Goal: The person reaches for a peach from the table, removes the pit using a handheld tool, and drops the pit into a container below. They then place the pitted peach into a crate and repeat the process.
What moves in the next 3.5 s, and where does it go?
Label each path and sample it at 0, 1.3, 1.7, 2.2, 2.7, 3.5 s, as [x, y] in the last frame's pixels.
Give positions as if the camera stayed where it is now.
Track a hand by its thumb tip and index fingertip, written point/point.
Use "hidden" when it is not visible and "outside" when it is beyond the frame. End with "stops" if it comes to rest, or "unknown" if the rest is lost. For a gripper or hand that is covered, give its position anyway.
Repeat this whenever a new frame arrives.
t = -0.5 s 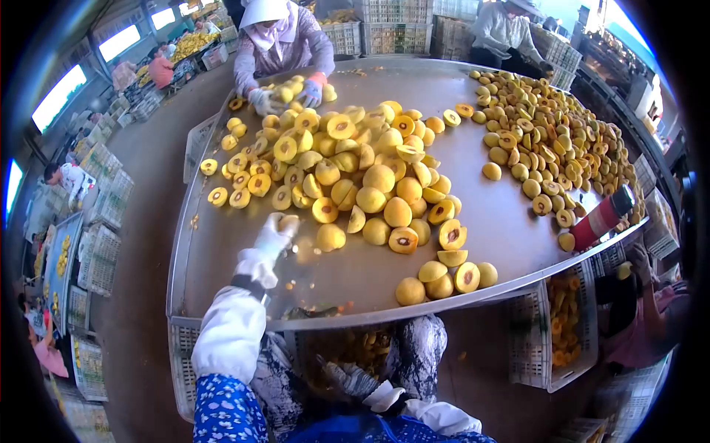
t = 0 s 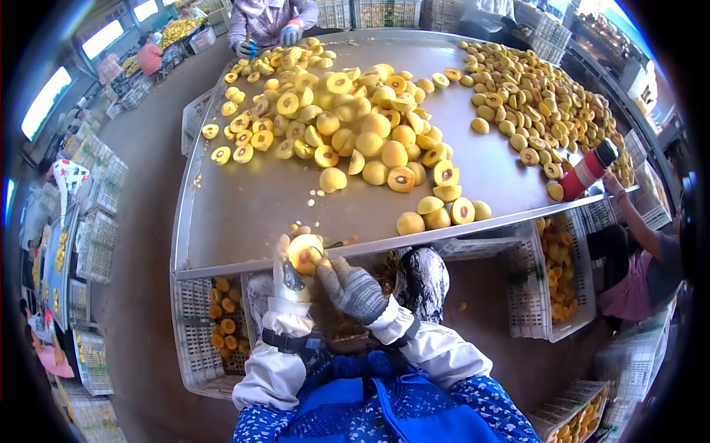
yellow peach half: [305, 253] [319, 287] [301, 291] hidden hidden hidden
yellow peach half: [333, 179] [333, 179] [333, 179] [337, 180] [299, 232] [325, 268]
handheld pitting tool: [318, 260] hidden [328, 324] [330, 306] [334, 269] [334, 285]
left hand: [277, 237]/[305, 230] [298, 276]/[320, 272] [273, 276]/[304, 276] [346, 189]/[330, 163] [285, 213]/[308, 212] [312, 255]/[316, 251]
right hand: [326, 281]/[321, 261] [329, 323]/[319, 310] [329, 315]/[321, 327] [333, 309]/[328, 306] [344, 288]/[337, 281] [329, 292]/[336, 292]

